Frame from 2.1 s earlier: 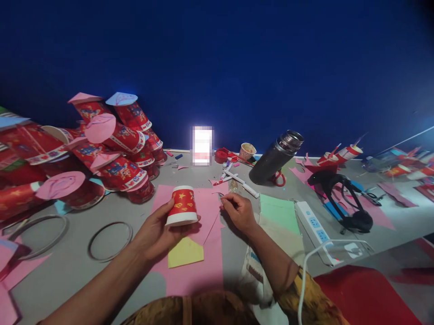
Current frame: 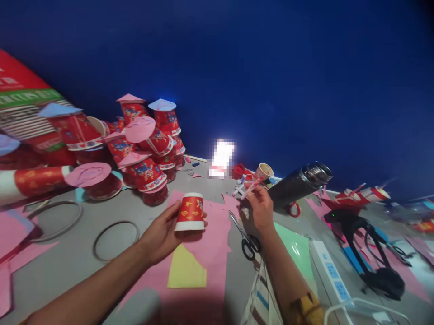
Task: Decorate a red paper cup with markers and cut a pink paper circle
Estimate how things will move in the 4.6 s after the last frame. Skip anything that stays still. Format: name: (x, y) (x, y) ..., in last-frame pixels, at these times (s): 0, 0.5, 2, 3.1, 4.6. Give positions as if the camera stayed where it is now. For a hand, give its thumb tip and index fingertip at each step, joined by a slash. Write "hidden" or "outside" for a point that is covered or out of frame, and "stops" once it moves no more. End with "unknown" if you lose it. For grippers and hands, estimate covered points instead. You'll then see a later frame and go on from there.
white marker with red tip: (248, 191) (227, 221) (225, 241) (223, 247) (226, 250)
right hand: (248, 191)/(249, 190) (223, 234)/(222, 221) (222, 241)/(217, 241) (221, 245)/(213, 248) (222, 249)/(215, 246)

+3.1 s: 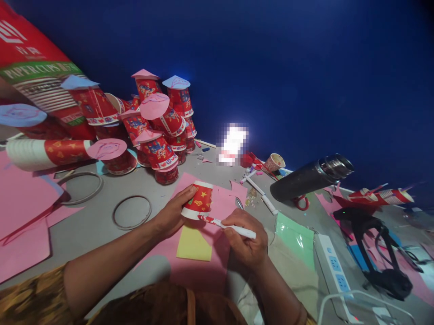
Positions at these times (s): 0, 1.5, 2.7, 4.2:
white marker with red tip: (229, 227) (233, 230) (237, 230) (239, 229)

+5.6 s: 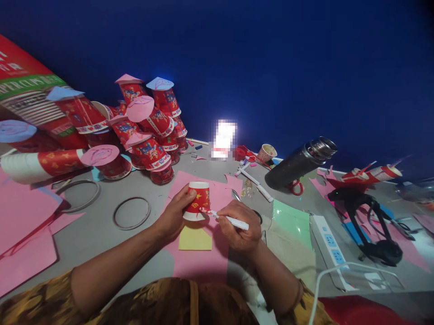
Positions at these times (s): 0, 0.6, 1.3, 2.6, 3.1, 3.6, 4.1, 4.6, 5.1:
white marker with red tip: (227, 219) (226, 224) (226, 223) (234, 221) (236, 218) (240, 215) (236, 211) (234, 213) (228, 217)
left hand: (200, 191)/(203, 190) (201, 192)/(204, 191) (202, 193)/(204, 192) (194, 189)/(206, 193) (194, 189)/(206, 193) (192, 185)/(205, 190) (191, 183)/(204, 189) (191, 185)/(204, 190) (191, 187)/(205, 192)
right hand: (221, 215)/(214, 220) (223, 219)/(217, 228) (221, 218)/(216, 227) (230, 215)/(226, 227) (232, 213)/(228, 225) (233, 210)/(231, 213) (229, 209)/(225, 210) (226, 211)/(223, 213) (219, 215)/(218, 219)

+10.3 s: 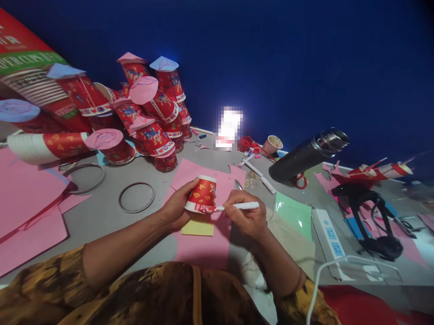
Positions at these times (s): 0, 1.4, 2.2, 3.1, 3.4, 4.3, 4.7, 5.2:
red patterned paper cup: (202, 195) (193, 184) (195, 182) (196, 184) (195, 186) stops
white marker with red tip: (235, 207) (235, 181) (229, 181) stops
white marker with blue end: (254, 170) (254, 170) (248, 164) (233, 195) (227, 197) (218, 199) (218, 200) (221, 196)
left hand: (200, 179)/(211, 185) (192, 171)/(204, 174) (190, 170)/(205, 175) (193, 168)/(204, 178) (198, 169)/(201, 177) (201, 173)/(201, 180) (201, 173)/(203, 179) (201, 173)/(205, 181)
right hand: (224, 204)/(222, 211) (239, 186)/(236, 182) (252, 169)/(252, 171) (221, 196)/(218, 192) (219, 195)/(214, 198) (211, 198)/(211, 203) (210, 200)/(210, 203) (214, 195)/(212, 199)

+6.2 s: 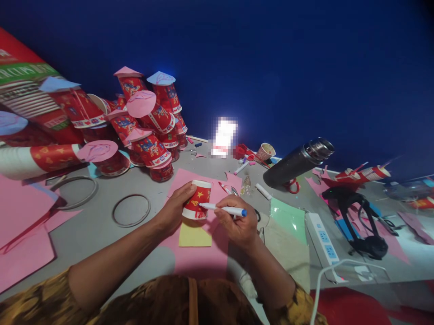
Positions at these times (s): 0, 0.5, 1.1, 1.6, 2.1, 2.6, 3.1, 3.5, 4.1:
white marker with blue end: (224, 209) (225, 210) (221, 215) (220, 218) (228, 213) (232, 210) (231, 211) stops
right hand: (216, 207)/(215, 210) (218, 208)/(216, 210) (211, 214)/(208, 214) (211, 219)/(207, 218) (221, 212)/(217, 211) (225, 208)/(222, 209) (224, 208)/(220, 211) (227, 208)/(221, 213) (228, 208)/(224, 217)

